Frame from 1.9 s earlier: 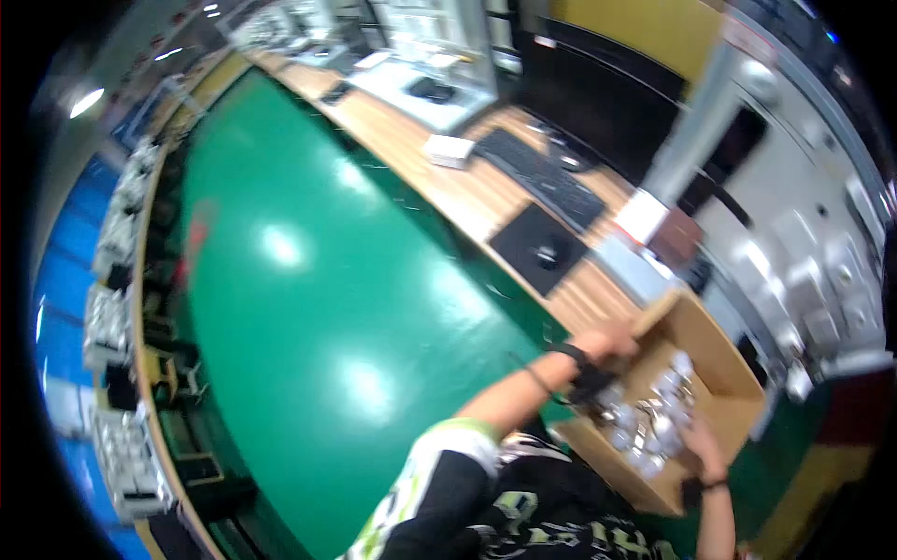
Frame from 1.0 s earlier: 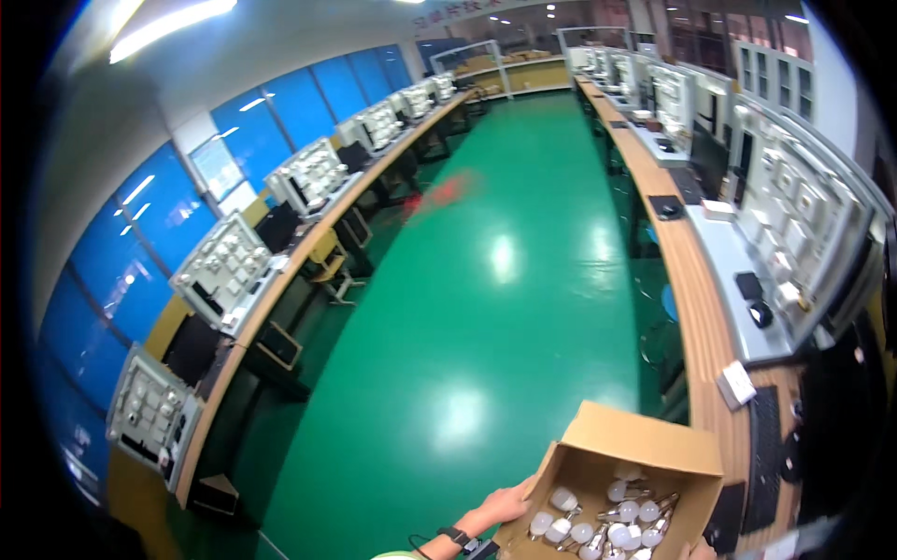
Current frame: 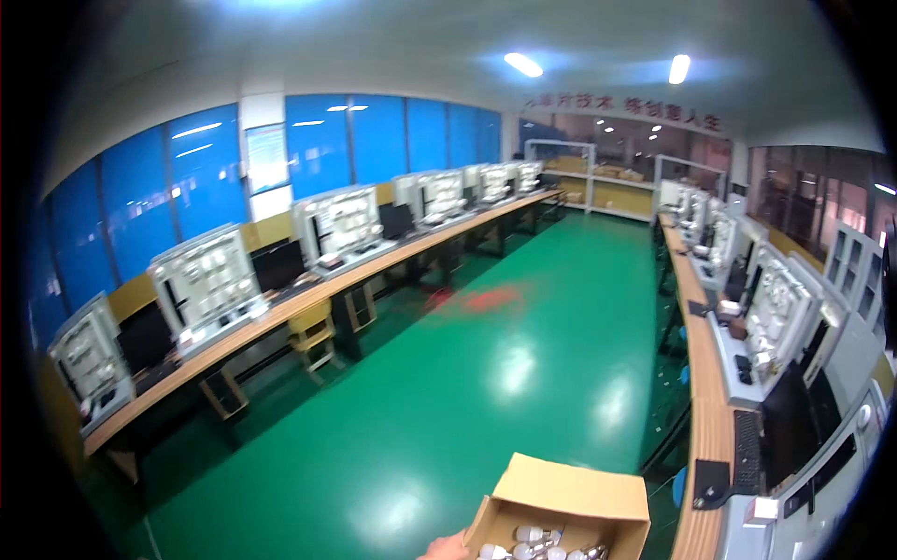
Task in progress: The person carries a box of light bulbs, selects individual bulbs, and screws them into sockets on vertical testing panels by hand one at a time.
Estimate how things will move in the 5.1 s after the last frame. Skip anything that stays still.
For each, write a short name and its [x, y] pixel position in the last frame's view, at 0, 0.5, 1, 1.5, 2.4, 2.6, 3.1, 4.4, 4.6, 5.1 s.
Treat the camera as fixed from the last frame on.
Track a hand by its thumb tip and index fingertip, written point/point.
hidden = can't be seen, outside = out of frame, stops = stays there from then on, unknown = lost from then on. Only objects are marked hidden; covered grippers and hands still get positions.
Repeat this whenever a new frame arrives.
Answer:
open cardboard box of light bulbs: [561, 529] [625, 409] [592, 316] [635, 286] [628, 236] [635, 234] [614, 218] [610, 199] [616, 196] [618, 194]
left hand: [479, 549]/[484, 530] [564, 421]/[563, 407] [560, 339]/[555, 341] [604, 285]/[603, 284] [608, 237]/[606, 239] [615, 233]/[614, 235] [602, 223]/[599, 225] [601, 203]/[599, 204] [606, 195]/[605, 196] [608, 195]/[607, 196]
right hand: outside [660, 463]/[664, 464] [635, 335]/[638, 338] [654, 306]/[656, 311] [645, 241]/[646, 244] [647, 241]/[648, 243] [630, 220]/[631, 221] [621, 200]/[622, 201] stops

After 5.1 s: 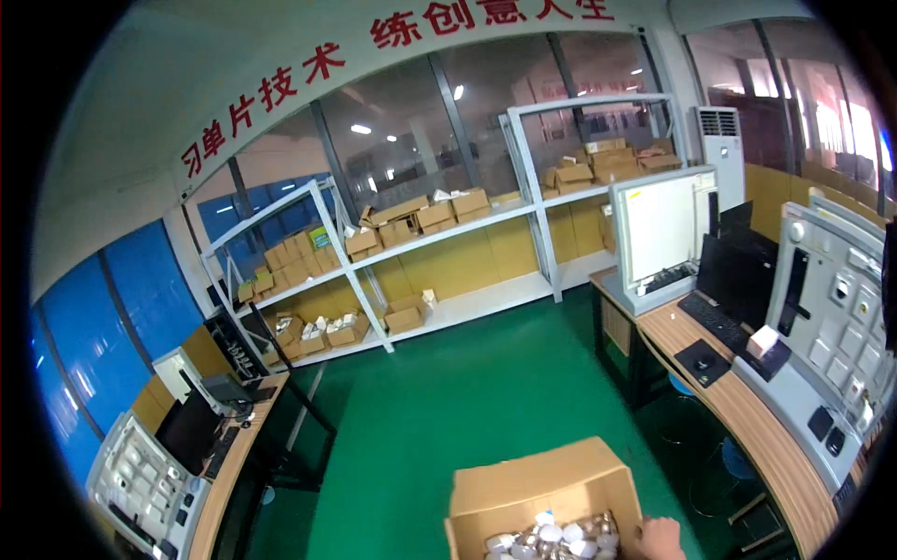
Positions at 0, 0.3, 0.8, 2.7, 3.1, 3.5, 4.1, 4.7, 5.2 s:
open cardboard box of light bulbs: [547, 515] [499, 436] [544, 320] [634, 201] [662, 205] [689, 200] [732, 196] [776, 209] [809, 224]
left hand: outside [444, 488]/[437, 493] [495, 334]/[491, 336] [616, 203]/[618, 205] [646, 202]/[645, 203] [674, 196]/[674, 197] [735, 186]/[737, 188] [779, 198]/[782, 200] [820, 219]/[824, 222]
right hand: [634, 534]/[644, 533] [560, 428]/[569, 428] [584, 332]/[589, 332] [636, 202]/[637, 204] [659, 206]/[660, 208] [690, 199]/[690, 201] [721, 200]/[719, 202] [763, 213]/[762, 216] [791, 222]/[788, 225]

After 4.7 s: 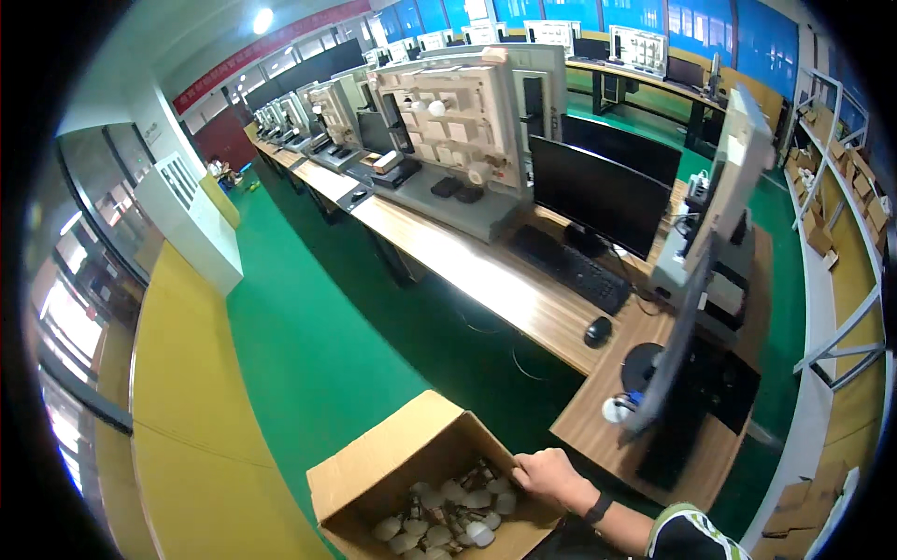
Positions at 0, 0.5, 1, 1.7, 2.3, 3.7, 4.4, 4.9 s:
open cardboard box of light bulbs: [435, 497] [371, 309] [390, 221] [394, 222] [408, 225] stops
left hand: outside [303, 341]/[298, 341] [340, 232]/[339, 230] [363, 212]/[362, 210] [378, 207]/[382, 206] stops
right hand: [515, 467]/[524, 465] [436, 316]/[450, 322] [435, 230]/[443, 239] [407, 231]/[410, 239] [440, 160]/[450, 163] [458, 108]/[453, 111] stops

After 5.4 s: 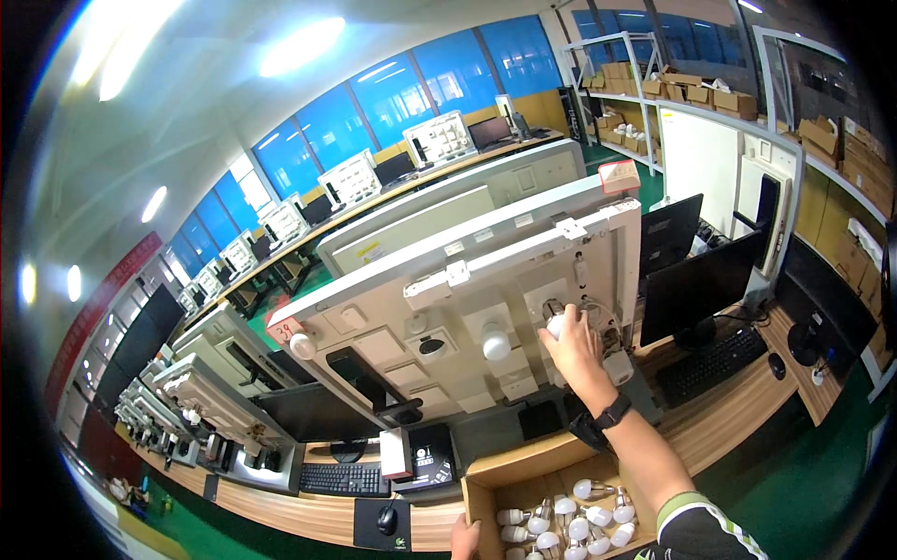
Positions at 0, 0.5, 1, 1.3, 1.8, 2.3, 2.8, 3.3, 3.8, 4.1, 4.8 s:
open cardboard box of light bulbs: [558, 504] [559, 504] [556, 506] [562, 507] [568, 508] [555, 494] [570, 464] [562, 461] [601, 432] [561, 459] [555, 487]
round bulb with silver neck: [558, 323] [562, 322] [552, 330] [567, 441] [602, 510] hidden hidden hidden hidden hidden hidden
left hand: [480, 520]/[469, 512] [481, 522]/[473, 515] [479, 519]/[471, 513] [480, 518]/[470, 510] [477, 438]/[463, 418] [481, 325]/[500, 334] [477, 332]/[494, 335] [484, 325]/[498, 336] [473, 340]/[481, 338] [481, 325]/[494, 331] [486, 327]/[500, 332]
right hand: [545, 332]/[569, 315] [557, 320]/[563, 314] [547, 337]/[566, 309] [563, 455]/[570, 428] [611, 512]/[613, 502] [629, 491]/[647, 467] stops

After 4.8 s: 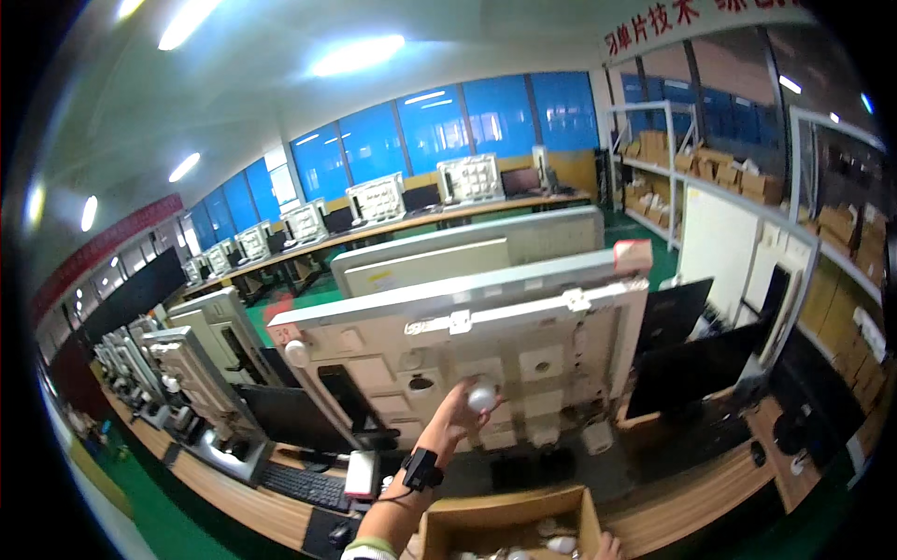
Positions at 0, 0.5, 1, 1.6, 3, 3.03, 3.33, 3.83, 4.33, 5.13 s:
open cardboard box of light bulbs: [509, 539] [516, 548] [505, 559] [512, 556] [514, 557] [513, 557] [512, 555] [516, 558] [510, 553] outside
white cylindrical bulb: [482, 398] [480, 390] [481, 396] [480, 395] [479, 396] [479, 396] [477, 397] [477, 448] outside outside
left hand: [470, 377]/[483, 384] [461, 387]/[478, 381] [464, 392]/[481, 399] [460, 395]/[490, 395] [459, 396]/[485, 395] [460, 396]/[485, 395] [463, 395]/[489, 398] [470, 443]/[502, 453] [469, 555]/outside outside

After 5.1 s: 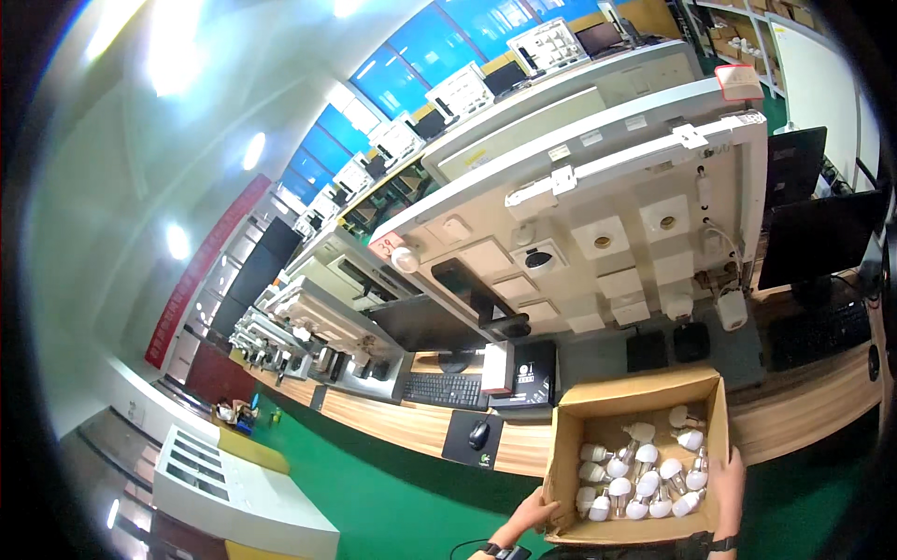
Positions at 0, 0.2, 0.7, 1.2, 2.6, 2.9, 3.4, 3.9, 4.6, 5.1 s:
open cardboard box of light bulbs: [638, 459] [637, 462] [517, 509] [385, 489] [341, 412] [346, 411] [336, 406] [321, 396] [329, 398] [332, 403]
left hand: [557, 501]/[552, 487] [555, 501]/[553, 488] [454, 535]/[457, 520] [360, 527]/[361, 523] [320, 422]/[324, 418] [329, 416]/[334, 412] [319, 408]/[327, 406] [305, 408]/[310, 405] [312, 406]/[318, 408] [316, 408]/[321, 409]
right hand: [719, 459]/[729, 447] [721, 469]/[726, 460] [606, 522]/[614, 511] [425, 476]/[431, 470] [353, 425]/[359, 424] [357, 420]/[366, 418] [325, 321]/[334, 320] [330, 312]/[334, 315] [328, 312]/[332, 314] [321, 315]/[325, 319]

